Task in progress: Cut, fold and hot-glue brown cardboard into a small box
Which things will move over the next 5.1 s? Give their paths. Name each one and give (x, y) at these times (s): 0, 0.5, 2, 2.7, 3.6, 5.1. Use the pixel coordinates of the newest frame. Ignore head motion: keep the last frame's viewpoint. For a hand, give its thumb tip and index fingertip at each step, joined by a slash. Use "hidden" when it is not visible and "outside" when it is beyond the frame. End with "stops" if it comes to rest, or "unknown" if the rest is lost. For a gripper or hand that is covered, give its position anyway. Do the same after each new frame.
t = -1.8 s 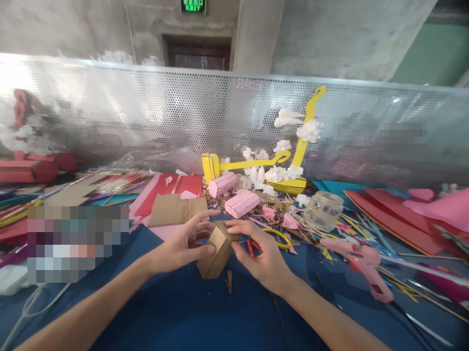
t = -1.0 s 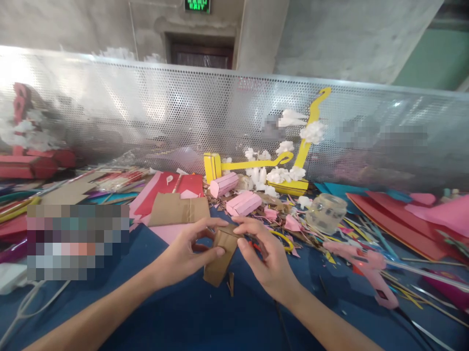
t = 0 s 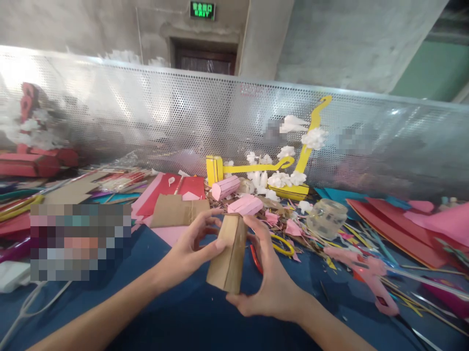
brown cardboard box: (227, 253) (220, 258) (211, 248) (194, 240) (216, 272) (225, 246)
scissors with red and yellow handles: (262, 246) (262, 246) (259, 245) (270, 221) (255, 238) (258, 241)
left hand: (224, 242)/(225, 214) (226, 243)/(226, 218) (216, 229)/(213, 218) (197, 217)/(218, 219) (222, 246)/(242, 250) (223, 269)/(223, 227)
right hand: (229, 294)/(243, 221) (223, 310)/(236, 223) (264, 244)/(265, 239) (261, 233)/(264, 219) (239, 249)/(246, 237) (235, 262)/(246, 235)

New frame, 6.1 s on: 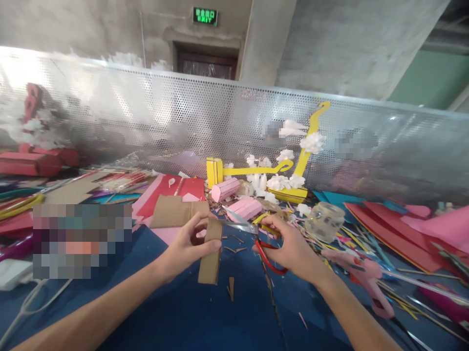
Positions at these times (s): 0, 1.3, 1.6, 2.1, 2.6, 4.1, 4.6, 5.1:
brown cardboard box: (210, 253) (204, 263) (205, 264) (203, 269) (199, 269) (198, 266) (196, 266) (199, 257)
scissors with red and yellow handles: (256, 233) (252, 243) (250, 243) (247, 247) (247, 247) (247, 245) (246, 248) (254, 241)
left hand: (222, 241)/(217, 222) (220, 257)/(221, 231) (220, 259)/(221, 233) (219, 264)/(222, 234) (214, 268)/(220, 238) (212, 266)/(225, 235) (210, 266)/(223, 235) (210, 260)/(220, 234)
right hand: (255, 246)/(257, 228) (249, 256)/(260, 250) (243, 265)/(254, 238) (248, 260)/(248, 247) (247, 263)/(259, 261) (246, 258)/(248, 244) (246, 260)/(257, 259) (247, 248)/(266, 252)

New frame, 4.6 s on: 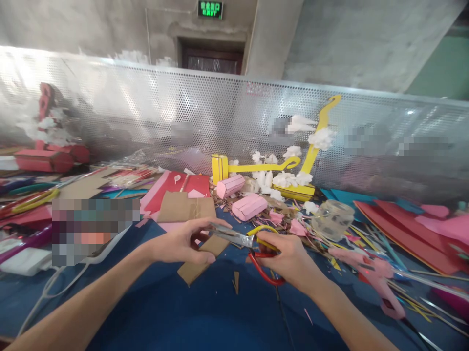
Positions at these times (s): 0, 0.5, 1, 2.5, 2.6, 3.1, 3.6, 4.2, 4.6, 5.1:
brown cardboard box: (202, 259) (205, 251) (228, 244) (232, 248) (232, 248) (218, 242) (204, 242) (203, 259) (201, 262) (200, 262)
scissors with red and yellow handles: (251, 244) (259, 237) (252, 232) (255, 237) (255, 237) (263, 234) (259, 237) (254, 236) (253, 240) (255, 240)
left hand: (216, 260)/(229, 231) (215, 254)/(225, 229) (221, 258)/(242, 244) (221, 254)/(239, 248) (221, 253)/(239, 248) (225, 248)/(222, 219) (206, 228)/(215, 217) (202, 243)/(221, 230) (202, 246)/(222, 226) (203, 247)/(222, 226)
right hand: (251, 255)/(262, 255) (252, 243)/(271, 248) (241, 240)/(246, 249) (244, 252)/(256, 267) (244, 252)/(256, 266) (248, 249)/(257, 243) (242, 251)/(257, 239) (240, 253)/(256, 239) (245, 257)/(261, 253) (243, 261)/(259, 244)

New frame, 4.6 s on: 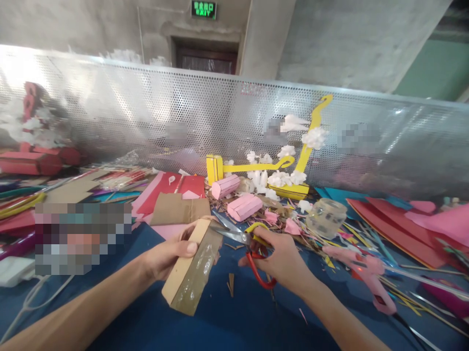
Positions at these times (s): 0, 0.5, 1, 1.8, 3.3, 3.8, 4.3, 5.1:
brown cardboard box: (193, 266) (192, 266) (191, 269) (187, 271) (205, 258) (205, 259) (201, 260) (211, 236)
scissors with red and yellow handles: (248, 241) (249, 241) (245, 241) (250, 245) (245, 240) (244, 243) (245, 246) (261, 230)
left hand: (194, 250)/(215, 228) (194, 251)/(215, 228) (193, 255)/(216, 226) (189, 256)/(215, 227) (218, 258)/(220, 232) (217, 260)/(221, 232) (212, 262)/(222, 232) (216, 254)/(221, 227)
right hand: (240, 258)/(255, 254) (237, 263)/(253, 245) (238, 257)/(249, 246) (253, 260)/(266, 264) (245, 252)/(248, 236) (243, 253)/(248, 238) (247, 257)/(257, 254) (244, 236)/(254, 242)

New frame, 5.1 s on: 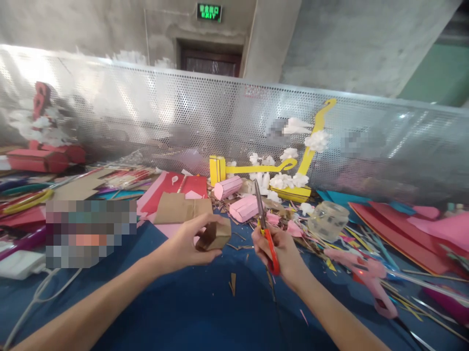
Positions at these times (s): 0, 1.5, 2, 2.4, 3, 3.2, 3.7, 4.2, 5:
brown cardboard box: (215, 235) (229, 250) (229, 249) (221, 237) (217, 236) (217, 237) (217, 235) (217, 236) (205, 248)
scissors with red and yellow handles: (265, 231) (255, 237) (255, 234) (258, 232) (258, 230) (256, 230) (256, 232) (255, 231) (256, 240)
left hand: (219, 253)/(225, 227) (220, 255)/(239, 249) (218, 256)/(236, 247) (224, 252)/(224, 225) (218, 250)/(224, 226) (220, 250)/(222, 226) (224, 243)/(225, 226) (222, 242)/(223, 226) (209, 218)/(220, 223)
right hand: (247, 236)/(257, 243) (241, 249)/(252, 261) (243, 243)/(250, 257) (245, 235)/(248, 250) (246, 234)/(251, 252) (245, 235)/(248, 249) (243, 236)/(247, 248) (242, 236)/(247, 249) (238, 251)/(248, 238)

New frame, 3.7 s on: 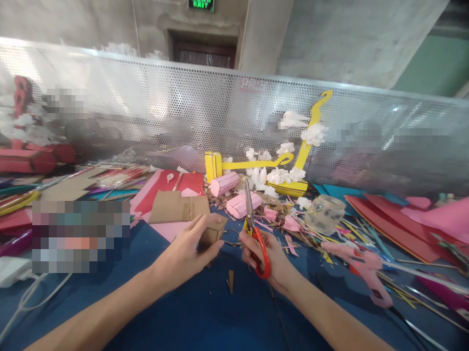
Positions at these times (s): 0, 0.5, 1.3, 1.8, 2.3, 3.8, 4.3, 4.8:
brown cardboard box: (213, 233) (213, 233) (200, 247) (193, 262) (193, 273) (188, 279) (188, 280) (198, 264)
scissors with red and yellow handles: (252, 228) (251, 228) (253, 237) (246, 237) (245, 241) (244, 245) (240, 249) (254, 244)
left hand: (220, 241)/(221, 223) (218, 240)/(219, 223) (203, 217)/(215, 221) (201, 223)/(215, 227) (203, 234)/(211, 233) (200, 242)/(212, 236) (201, 250)/(217, 238) (210, 236)/(217, 229)
right hand: (239, 233)/(244, 245) (238, 233)/(244, 246) (234, 249)/(244, 235) (237, 251)/(245, 241) (238, 254)/(245, 244) (239, 265)/(250, 251) (233, 267)/(241, 248) (237, 248)/(246, 241)

